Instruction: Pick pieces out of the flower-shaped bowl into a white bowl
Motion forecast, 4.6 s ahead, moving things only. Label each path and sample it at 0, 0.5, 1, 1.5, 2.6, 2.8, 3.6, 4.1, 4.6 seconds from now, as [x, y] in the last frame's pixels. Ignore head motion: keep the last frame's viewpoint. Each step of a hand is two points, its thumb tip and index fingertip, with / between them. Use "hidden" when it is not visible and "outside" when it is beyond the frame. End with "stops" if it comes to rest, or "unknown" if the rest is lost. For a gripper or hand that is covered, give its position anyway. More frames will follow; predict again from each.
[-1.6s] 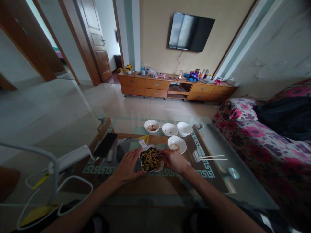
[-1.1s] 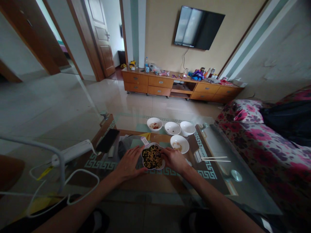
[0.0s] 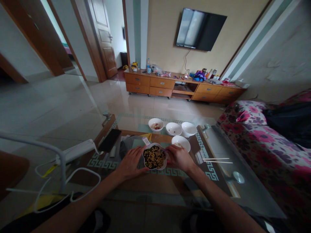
purple tweezers: [165, 150] [186, 146] [184, 143] [159, 139] [189, 142] [189, 145] [169, 158] stops
right hand: [169, 152]/[166, 152] [190, 147]/[187, 148] [188, 144]/[185, 143] [162, 139]/[162, 138] [189, 144]/[186, 143] [189, 148]/[188, 144] [171, 160]/[168, 158] stops

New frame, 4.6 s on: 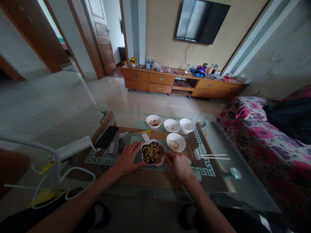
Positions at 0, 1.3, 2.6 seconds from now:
purple tweezers: [165, 153] [172, 144] [162, 155]
left hand: [146, 164]/[143, 143] [146, 163]/[142, 143] [137, 159]/[134, 162]
right hand: [166, 156]/[164, 155] [175, 147]/[174, 146] [163, 157]/[161, 157]

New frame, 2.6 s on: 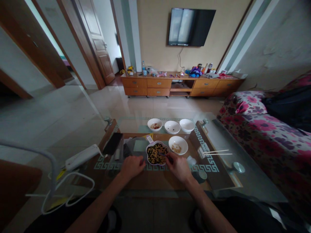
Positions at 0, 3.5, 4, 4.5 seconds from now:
purple tweezers: [165, 155] [162, 152] [179, 141] [162, 153]
right hand: [166, 157]/[164, 157] [166, 155]/[166, 157] [182, 145]/[181, 146] [164, 156]/[163, 156]

